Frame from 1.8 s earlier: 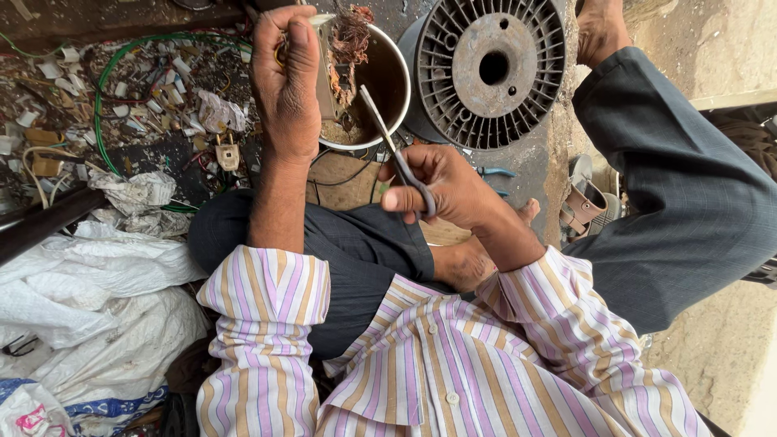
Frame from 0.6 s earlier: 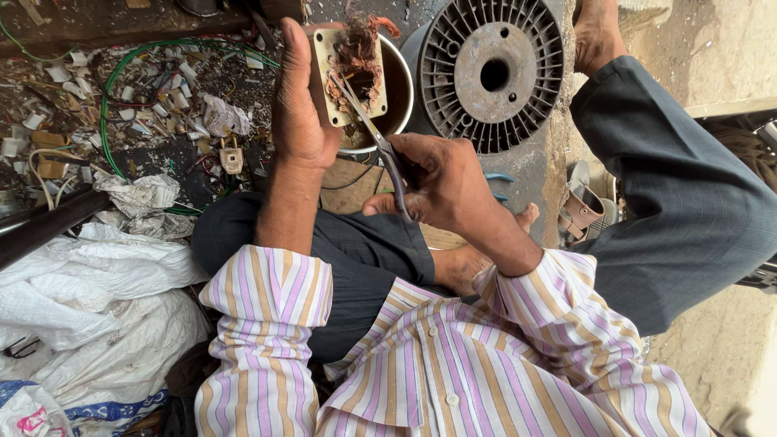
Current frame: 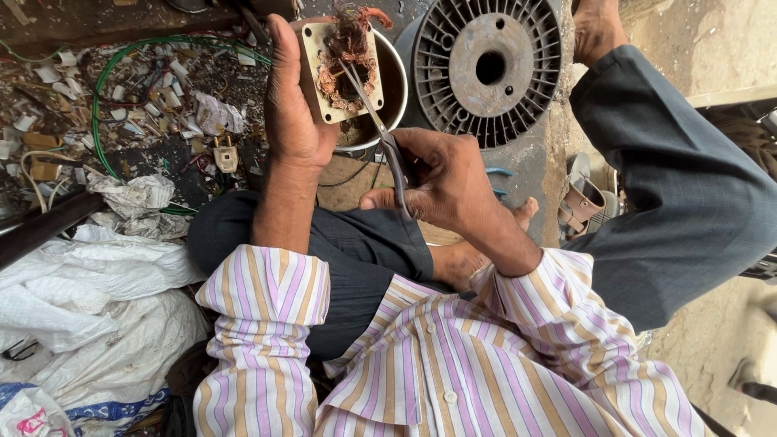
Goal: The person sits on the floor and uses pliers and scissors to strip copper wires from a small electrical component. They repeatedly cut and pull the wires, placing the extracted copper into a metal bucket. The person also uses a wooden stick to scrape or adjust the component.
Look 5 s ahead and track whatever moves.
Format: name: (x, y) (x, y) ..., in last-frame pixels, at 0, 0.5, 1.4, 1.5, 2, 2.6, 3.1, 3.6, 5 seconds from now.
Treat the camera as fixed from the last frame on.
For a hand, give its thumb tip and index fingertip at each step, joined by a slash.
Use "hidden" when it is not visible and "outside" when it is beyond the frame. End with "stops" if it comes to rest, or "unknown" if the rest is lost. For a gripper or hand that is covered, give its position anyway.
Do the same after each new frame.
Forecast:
small motor stator with copper windings: (341, 69) (347, 75) (336, 124) (335, 124) (340, 123) (320, 108) (329, 73) (341, 90) (350, 102)
grey-handled scissors: (385, 136) (366, 116) (328, 101) (329, 84) (284, 38) (274, 32) (388, 170) (373, 155) (382, 127)
left hand: (269, 39)/(335, 23) (298, 36)/(344, 35) (296, 51)/(333, 51) (300, 59)/(326, 53) (313, 68)/(335, 45) (277, 45)/(304, 19) (265, 40)/(309, 25) (282, 53)/(322, 26) (302, 64)/(341, 50)
right hand: (368, 210)/(386, 152) (351, 190)/(374, 125) (371, 110)/(346, 68) (369, 103)/(347, 59) (330, 78)/(307, 15) (321, 49)/outside (375, 236)/(392, 180) (352, 214)/(368, 153) (375, 191)/(396, 129)

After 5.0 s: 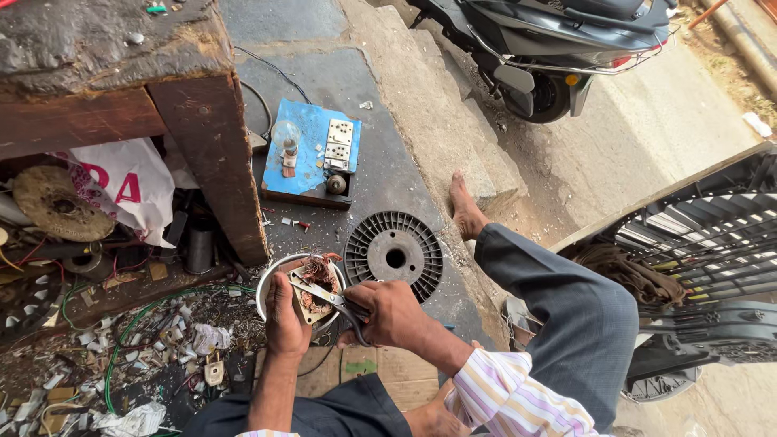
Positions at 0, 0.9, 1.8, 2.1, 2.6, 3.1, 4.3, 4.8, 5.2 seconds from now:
small motor stator with copper windings: (313, 291) (288, 279) (287, 264) (295, 261) (310, 269) (313, 272) (308, 272) stops
grey-handled scissors: (338, 301) (358, 322) (330, 310) (345, 301) (340, 299) (337, 306) (352, 302) (351, 309) (339, 303)
left hand: (277, 277)/(302, 262) (266, 265)/(279, 250) (302, 269)/(278, 245) (313, 275)/(286, 246) (329, 288)/(307, 256) (326, 285)/(307, 257) (311, 287)/(301, 255) (318, 282)/(292, 251) (313, 282)/(284, 250)
right hand: (343, 350)/(348, 300) (359, 375)/(363, 347) (327, 338)/(328, 337) (358, 308)/(346, 326) (359, 281)/(342, 321) (342, 303)/(337, 326) (354, 341)/(367, 320) (353, 335)/(358, 342) (335, 312)/(334, 332)

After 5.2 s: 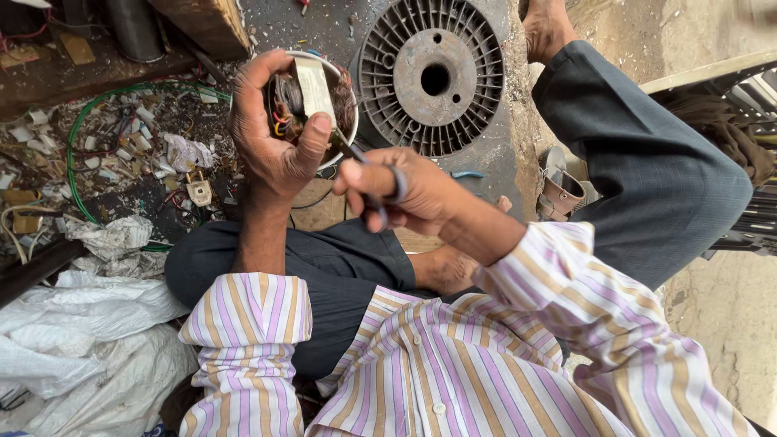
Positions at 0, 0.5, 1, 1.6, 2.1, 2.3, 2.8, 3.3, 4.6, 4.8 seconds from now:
small motor stator with copper windings: (310, 97) (305, 104) (295, 105) (268, 99) (282, 94) (287, 99) (302, 108) (306, 107) (279, 120) (266, 111)
grey-handled scissors: (356, 155) (363, 165) (364, 158) (333, 176) (329, 156) (330, 155) (337, 155) (339, 162) (329, 171) (339, 166)
left hand: (320, 119)/(276, 59) (333, 133)/(287, 66) (296, 112)/(288, 68) (258, 92)/(248, 59) (290, 110)/(263, 65) (297, 118)/(265, 66) (325, 130)/(280, 74) (323, 134)/(282, 78) (283, 104)/(271, 83) (264, 100)/(262, 82)
right hand: (349, 168)/(345, 191) (353, 214)/(367, 196) (374, 203)/(367, 197) (318, 238)/(334, 201) (307, 215)/(320, 178) (315, 215)/(323, 179) (336, 194)/(322, 179) (323, 192)/(326, 185) (312, 219)/(330, 201) (335, 215)/(344, 209)

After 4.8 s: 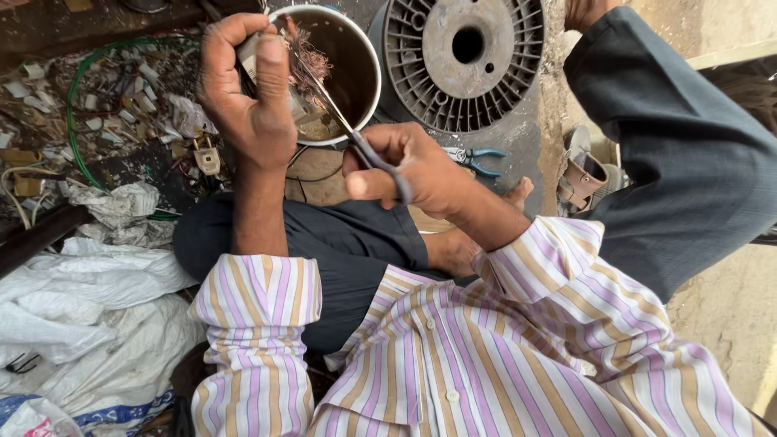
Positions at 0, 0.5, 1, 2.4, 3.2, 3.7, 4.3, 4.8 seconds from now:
small motor stator with copper windings: (273, 68) (291, 51) (283, 55) (326, 68) (308, 72) (305, 69) (306, 70) (297, 63)
grey-handled scissors: (353, 135) (370, 105) (388, 140) (370, 115) (363, 118) (366, 123) (361, 124) (358, 127)
left hand: (271, 55)/(268, 33) (336, 110)/outside (331, 107)/(262, 7) (351, 117)/(316, 23) (343, 128)/(294, 27) (344, 126)/(292, 23) (349, 120)/(294, 16) (337, 115)/(281, 12)
right hand: (348, 189)/(356, 182) (425, 145)/(386, 166) (397, 206)/(384, 173) (354, 172)/(367, 153) (366, 176)/(359, 156) (372, 178)/(362, 162) (356, 175)/(353, 156) (355, 181)/(353, 164)

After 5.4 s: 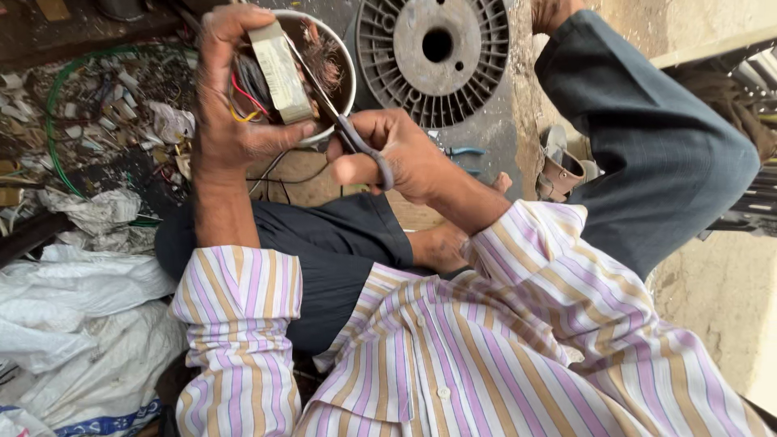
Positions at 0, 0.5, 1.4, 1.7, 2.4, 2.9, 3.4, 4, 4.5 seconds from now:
small motor stator with copper windings: (279, 73) (291, 79) (299, 75) (290, 86) (287, 82) (286, 82) (316, 95) (293, 78) (294, 75)
grey-handled scissors: (339, 120) (334, 120) (360, 118) (358, 124) (431, 105) (362, 56) (369, 12) (386, 14) (376, 154)
left hand: (318, 133)/(266, 33) (325, 130)/(271, 37) (330, 122)/(281, 16) (348, 143)/(264, 32) (335, 114)/(271, 30) (338, 111)/(274, 25) (353, 126)/(314, 46) (346, 118)/(277, 22) (346, 116)/(282, 25)
right hand: (337, 176)/(340, 164) (318, 177)/(326, 148) (333, 187)/(354, 133) (351, 186)/(351, 142) (383, 149)/(404, 98) (345, 94)/(357, 61) (355, 70)/(361, 38) (332, 82)/(362, 32) (363, 211)/(386, 175)

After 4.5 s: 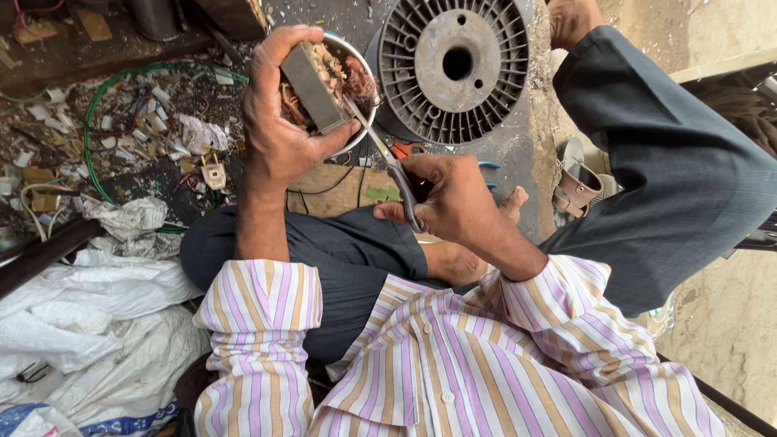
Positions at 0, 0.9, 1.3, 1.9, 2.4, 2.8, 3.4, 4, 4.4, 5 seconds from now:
small motor stator with copper windings: (314, 87) (340, 101) (342, 104) (342, 107) (345, 113) (346, 112) (315, 95) (309, 93) (312, 92) (315, 97)
grey-handled scissors: (391, 163) (406, 159) (392, 151) (387, 170) (394, 169) (388, 157) (366, 146) (364, 138) (374, 154) (366, 150)
left hand: (362, 126)/(305, 41) (378, 128)/(338, 55) (382, 137)/(346, 59) (386, 149)/(346, 61) (389, 145)/(352, 69) (381, 139)/(354, 66) (362, 134)/(311, 43) (355, 123)/(301, 46) (358, 127)/(310, 47) (363, 138)/(310, 46)
right hand: (377, 218)/(400, 183) (392, 219)/(440, 199) (377, 210)/(393, 171) (373, 226)/(376, 201) (376, 219)/(387, 194) (378, 210)/(378, 200) (359, 196)/(360, 184) (384, 181)/(351, 172) (370, 208)/(365, 180) (364, 207)/(356, 195)

